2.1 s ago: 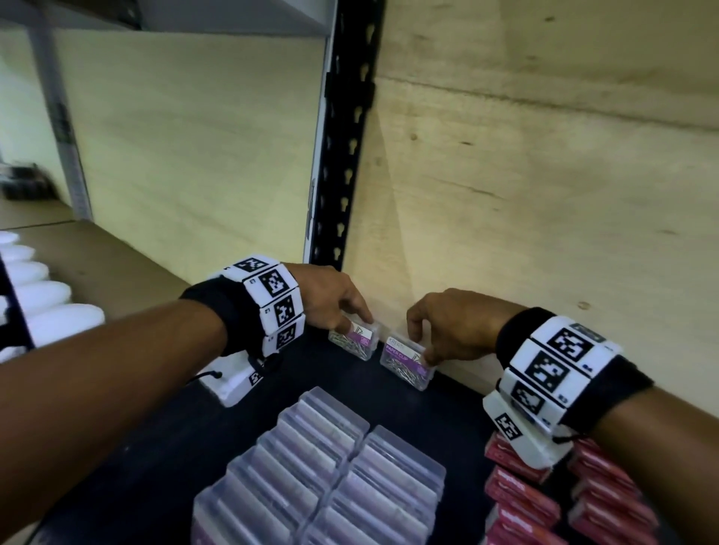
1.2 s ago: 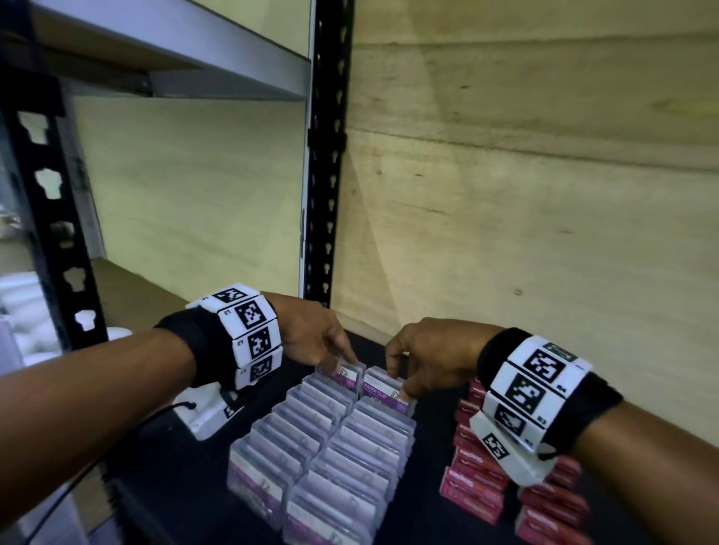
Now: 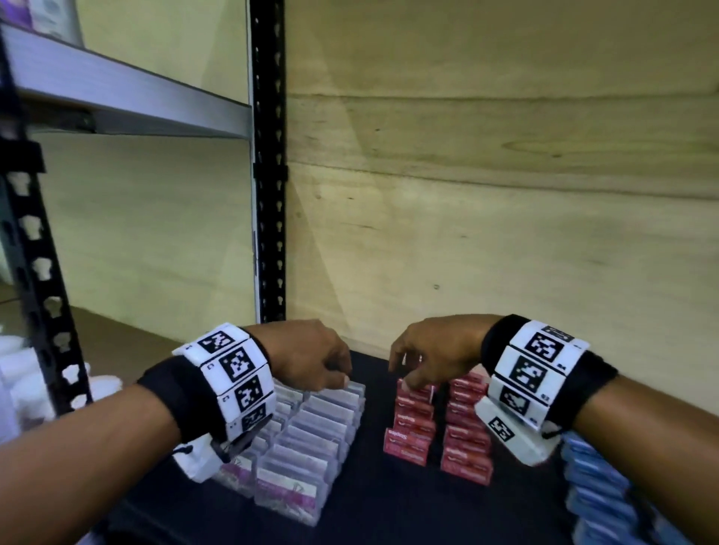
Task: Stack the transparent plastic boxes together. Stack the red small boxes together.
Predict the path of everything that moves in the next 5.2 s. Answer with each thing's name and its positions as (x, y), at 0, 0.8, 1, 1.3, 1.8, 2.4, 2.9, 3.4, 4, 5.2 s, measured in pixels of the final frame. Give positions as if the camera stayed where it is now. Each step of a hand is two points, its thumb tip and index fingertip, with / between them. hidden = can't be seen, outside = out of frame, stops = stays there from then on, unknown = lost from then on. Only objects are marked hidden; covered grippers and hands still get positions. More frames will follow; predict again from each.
red staples box: (406, 447) (406, 447) (406, 447) (412, 453) (427, 518) (409, 522) (408, 531) (409, 531) (410, 531) (404, 531)
red staples box: (466, 465) (466, 465) (466, 465) (483, 472) outside outside outside stops
left hand: (350, 382)/(353, 373) (394, 439)/(403, 423) (391, 433)/(391, 429) (400, 434)/(406, 425) (420, 510)/(423, 497) (397, 532)/(411, 506) (395, 537)/(411, 512) (391, 530)/(412, 505) (396, 536)/(414, 500) (394, 406)/(399, 402)
right hand: (401, 390)/(392, 372) (480, 468)/(481, 453) (483, 467)/(482, 458) (497, 471)/(503, 464) outside outside outside outside outside (488, 432)/(483, 419)

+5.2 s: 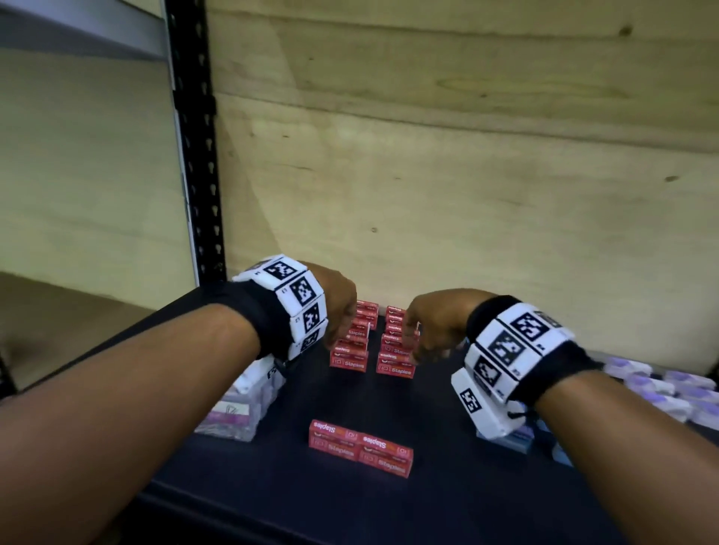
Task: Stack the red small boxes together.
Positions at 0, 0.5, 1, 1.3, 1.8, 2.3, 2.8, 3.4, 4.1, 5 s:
red staples box: (348, 358) (351, 359) (329, 385) (319, 415) (324, 423) (341, 429) (343, 429) (337, 427) stops
red staples box: (395, 365) (395, 366) (401, 410) (400, 434) (402, 440) (384, 438) (381, 438) (388, 439) stops
red staples box: (353, 343) (353, 343) (353, 343) (353, 343) (353, 343) (353, 343) (353, 343) (353, 343) (351, 345) (332, 388)
red staples box: (394, 349) (394, 349) (394, 349) (394, 349) (394, 349) (394, 349) (394, 349) (394, 349) (397, 347) (397, 399)
left hand: (329, 338)/(334, 335) (356, 327)/(356, 321) (335, 350)/(329, 347) (305, 408)/(313, 401) (307, 456)/(340, 420) (334, 456)/(356, 426) (336, 459)/(358, 427) (339, 343)/(344, 329) (343, 334)/(350, 325) (327, 372)/(331, 367)
right hand: (412, 354)/(411, 345) (404, 353)/(401, 342) (414, 397)/(414, 390) (412, 438)/(418, 437) (404, 488)/(401, 443) (381, 478)/(386, 440) (377, 480)/(380, 437) (418, 350)/(415, 333) (415, 342)/(418, 340) (413, 395)/(414, 391)

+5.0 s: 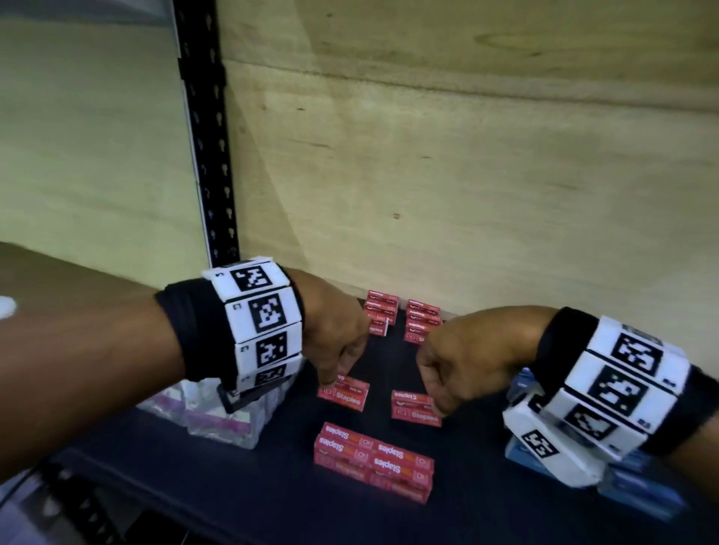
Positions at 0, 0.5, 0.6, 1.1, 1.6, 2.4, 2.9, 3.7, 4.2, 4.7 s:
red staples box: (344, 392) (335, 424) (334, 423) (346, 427) (352, 429) stops
red staples box: (416, 409) (421, 454) (419, 453) (419, 453) (408, 445) stops
red staples box: (376, 326) (376, 326) (376, 326) (376, 326) (376, 326) (376, 326) (376, 326) (376, 326) (370, 341) (363, 357)
red staples box: (418, 333) (418, 333) (418, 333) (418, 333) (418, 333) (418, 333) (418, 333) (418, 333) (422, 335) (424, 373)
left hand: (338, 376)/(344, 370) (318, 419)/(332, 414) (312, 416)/(336, 414) (326, 417)/(358, 424) (339, 422)/(371, 430) (313, 449)/(343, 420) (327, 459)/(347, 417) (364, 335)/(363, 327) unknown
right hand: (434, 408)/(435, 402) (439, 473)/(441, 454) (436, 477)/(436, 456) (445, 466)/(414, 447) (429, 456)/(405, 441) (422, 507)/(429, 461) (418, 516)/(424, 458) (426, 368)/(424, 349) (440, 334)/(440, 331) (437, 372)/(435, 366)

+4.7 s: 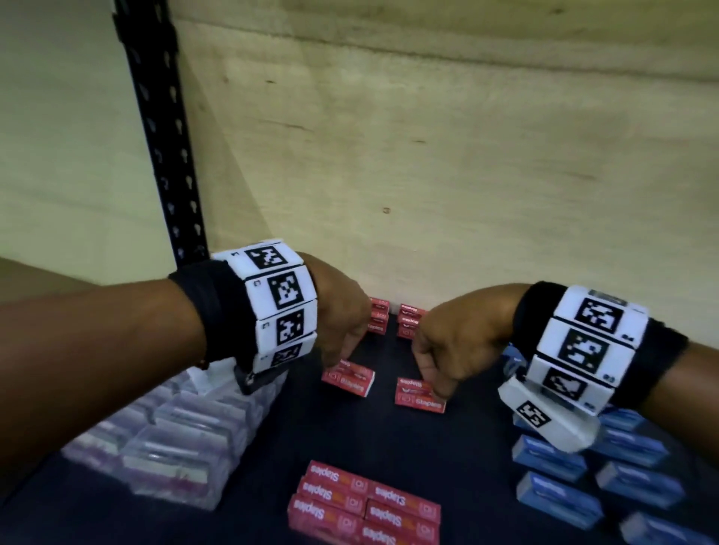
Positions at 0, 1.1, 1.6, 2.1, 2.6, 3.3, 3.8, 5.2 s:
red staples box: (349, 378) (329, 465) (344, 466) stops
red staples box: (420, 396) (431, 501) (409, 488) (406, 487) stops
red staples box: (377, 324) (377, 324) (377, 324) (377, 324) (377, 324) (369, 321) (361, 346) (348, 449)
red staples box: (409, 328) (409, 328) (409, 328) (409, 328) (409, 328) (417, 331) (418, 351) (410, 469)
left hand: (337, 359)/(343, 353) (304, 452)/(331, 455) (324, 459)/(344, 462) (326, 461)/(348, 462) (327, 433)/(352, 429) (355, 316)/(363, 303) (350, 321)/(356, 323) (329, 440)/(354, 440)
right hand: (435, 395)/(433, 386) (459, 517)/(431, 495) (434, 513)/(411, 495) (430, 513)/(403, 496) (437, 482)/(410, 461) (430, 333)/(435, 323) (434, 351)/(436, 344) (439, 496)/(418, 477)

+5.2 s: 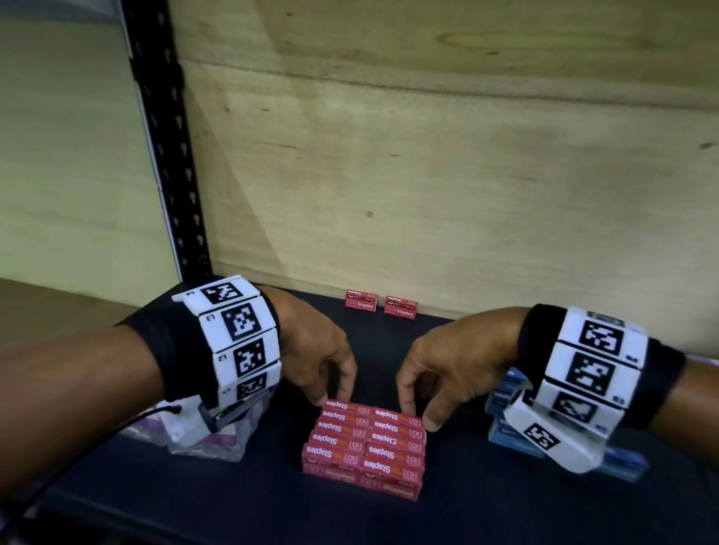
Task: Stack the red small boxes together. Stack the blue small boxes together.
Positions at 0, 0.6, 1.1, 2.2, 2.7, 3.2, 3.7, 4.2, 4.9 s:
red staples box: (361, 300) (361, 300) (361, 300) (346, 395) (348, 398) stops
red staples box: (400, 307) (400, 307) (398, 309) (407, 404) (409, 411) (399, 408) stops
left hand: (332, 400)/(353, 401) (356, 313)/(359, 307) (346, 292)/(354, 289) (333, 388)/(337, 385) (329, 391)/(343, 392) (332, 398)/(348, 398) (324, 418)/(351, 396) (310, 412)/(348, 396) (519, 410)/(504, 390)
right hand: (424, 433)/(406, 424) (417, 326)/(413, 313) (413, 307)/(415, 305) (415, 410)/(420, 401) (435, 415)/(413, 409) (422, 415)/(403, 411) (427, 446)/(407, 414) (431, 446)/(409, 411) (633, 462)/(621, 432)

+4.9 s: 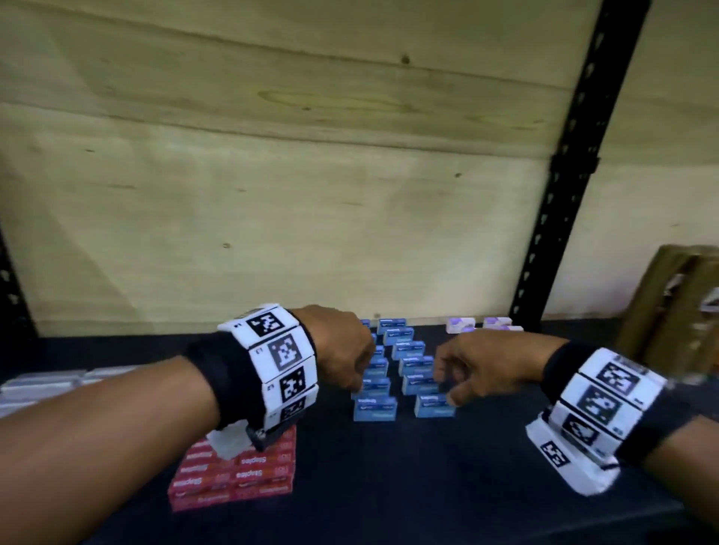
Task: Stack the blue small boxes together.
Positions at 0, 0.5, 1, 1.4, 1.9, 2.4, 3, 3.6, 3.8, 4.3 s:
blue staples box: (375, 409) (378, 410) (395, 447) (398, 476) (401, 464) stops
blue staples box: (435, 406) (446, 416) (448, 449) (446, 442) (452, 460) stops
left hand: (365, 386)/(356, 374) (367, 395)/(366, 391) (384, 429)/(378, 425) (389, 457)/(393, 449) (395, 468)/(398, 444) (395, 469)/(400, 450) (409, 479)/(397, 428) (381, 368)/(376, 352) (366, 384)/(364, 364) (370, 394)/(365, 387)
right hand: (445, 400)/(438, 382) (454, 420)/(456, 411) (459, 457)/(450, 442) (457, 453)/(449, 444) (469, 475)/(454, 456) (470, 473)/(451, 454) (480, 464)/(456, 423) (445, 376)/(435, 360) (437, 379)/(429, 368) (440, 390)/(441, 385)

